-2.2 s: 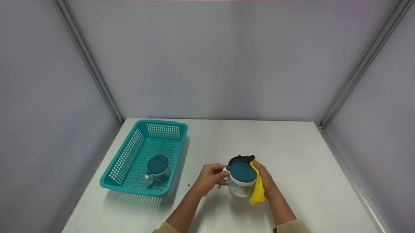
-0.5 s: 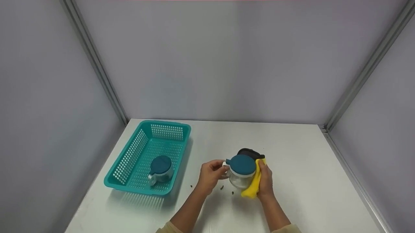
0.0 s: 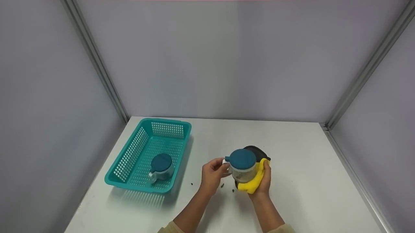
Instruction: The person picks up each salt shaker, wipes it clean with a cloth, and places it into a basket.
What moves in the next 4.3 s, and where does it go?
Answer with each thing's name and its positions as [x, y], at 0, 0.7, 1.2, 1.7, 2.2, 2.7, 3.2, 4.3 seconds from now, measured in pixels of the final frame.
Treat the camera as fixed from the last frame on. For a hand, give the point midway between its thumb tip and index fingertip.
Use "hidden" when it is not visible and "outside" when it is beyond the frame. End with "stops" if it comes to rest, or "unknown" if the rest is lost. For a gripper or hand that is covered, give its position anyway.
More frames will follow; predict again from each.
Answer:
glass salt shaker with blue lid: [243, 165] [243, 162] [242, 159] [240, 158] [235, 156] stops
yellow and black cloth: [256, 177] [245, 182] [250, 176] [248, 173] [242, 169] [242, 166] [242, 168] [243, 172]
right hand: [259, 160] [256, 163] [258, 164] [251, 164] [242, 168] [233, 171] [230, 173] [230, 175]

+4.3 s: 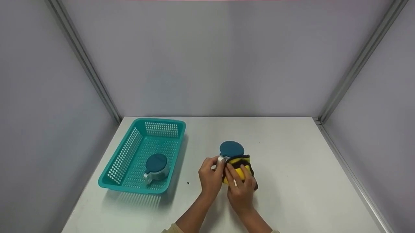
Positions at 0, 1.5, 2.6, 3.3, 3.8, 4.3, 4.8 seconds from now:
glass salt shaker with blue lid: [230, 151] [233, 157] [237, 163] [238, 168] stops
yellow and black cloth: [239, 170] [237, 177] [247, 179] [250, 181] [251, 181] stops
right hand: [226, 173] [244, 164] [253, 155] [251, 159] stops

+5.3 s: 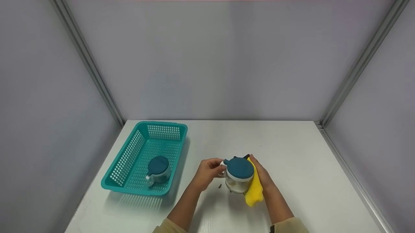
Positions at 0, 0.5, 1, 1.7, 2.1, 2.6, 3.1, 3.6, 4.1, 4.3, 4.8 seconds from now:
glass salt shaker with blue lid: [239, 175] [238, 175] [235, 170] [237, 172] [240, 173] [239, 172] [237, 172] [236, 168] [237, 166] [237, 164] [240, 163]
yellow and black cloth: [255, 185] [253, 184] [249, 181] [250, 182] [253, 182] [252, 180] [250, 174] [249, 171] [247, 171] [246, 175] [246, 180]
right hand: [247, 162] [247, 162] [248, 160] [248, 159] [250, 160] [251, 156] [249, 160] [251, 162] [247, 166] [249, 164] [260, 162]

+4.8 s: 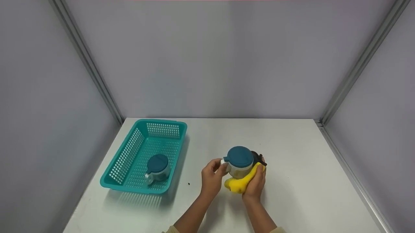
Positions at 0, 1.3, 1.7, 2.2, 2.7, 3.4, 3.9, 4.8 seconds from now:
glass salt shaker with blue lid: [239, 162] [240, 161] [242, 162] [240, 162] [237, 162] [232, 164] [231, 165] hidden
yellow and black cloth: [246, 179] [240, 185] [243, 183] [246, 178] [252, 171] [246, 165] [244, 158] [244, 159]
right hand: [259, 160] [244, 161] [252, 163] [257, 162] [261, 159] [241, 154] [231, 161] [217, 163]

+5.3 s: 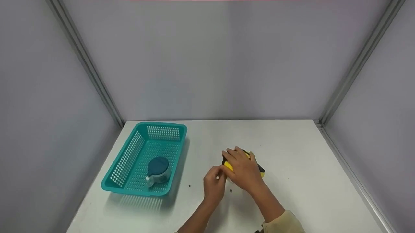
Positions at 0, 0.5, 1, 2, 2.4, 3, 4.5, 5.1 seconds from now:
glass salt shaker with blue lid: hidden [234, 177] [233, 171] [234, 164] [234, 163] [230, 157] [231, 156] [236, 161]
yellow and black cloth: [243, 162] [241, 167] [246, 172] [245, 175] [241, 175] [235, 172] [234, 181] [242, 183]
left hand: [226, 169] [227, 170] [225, 170] [222, 166] [223, 168] [218, 164] [218, 161] [222, 163]
right hand: [221, 159] [226, 157] [237, 150] [252, 152] [249, 158] [234, 166] [244, 162] [245, 159]

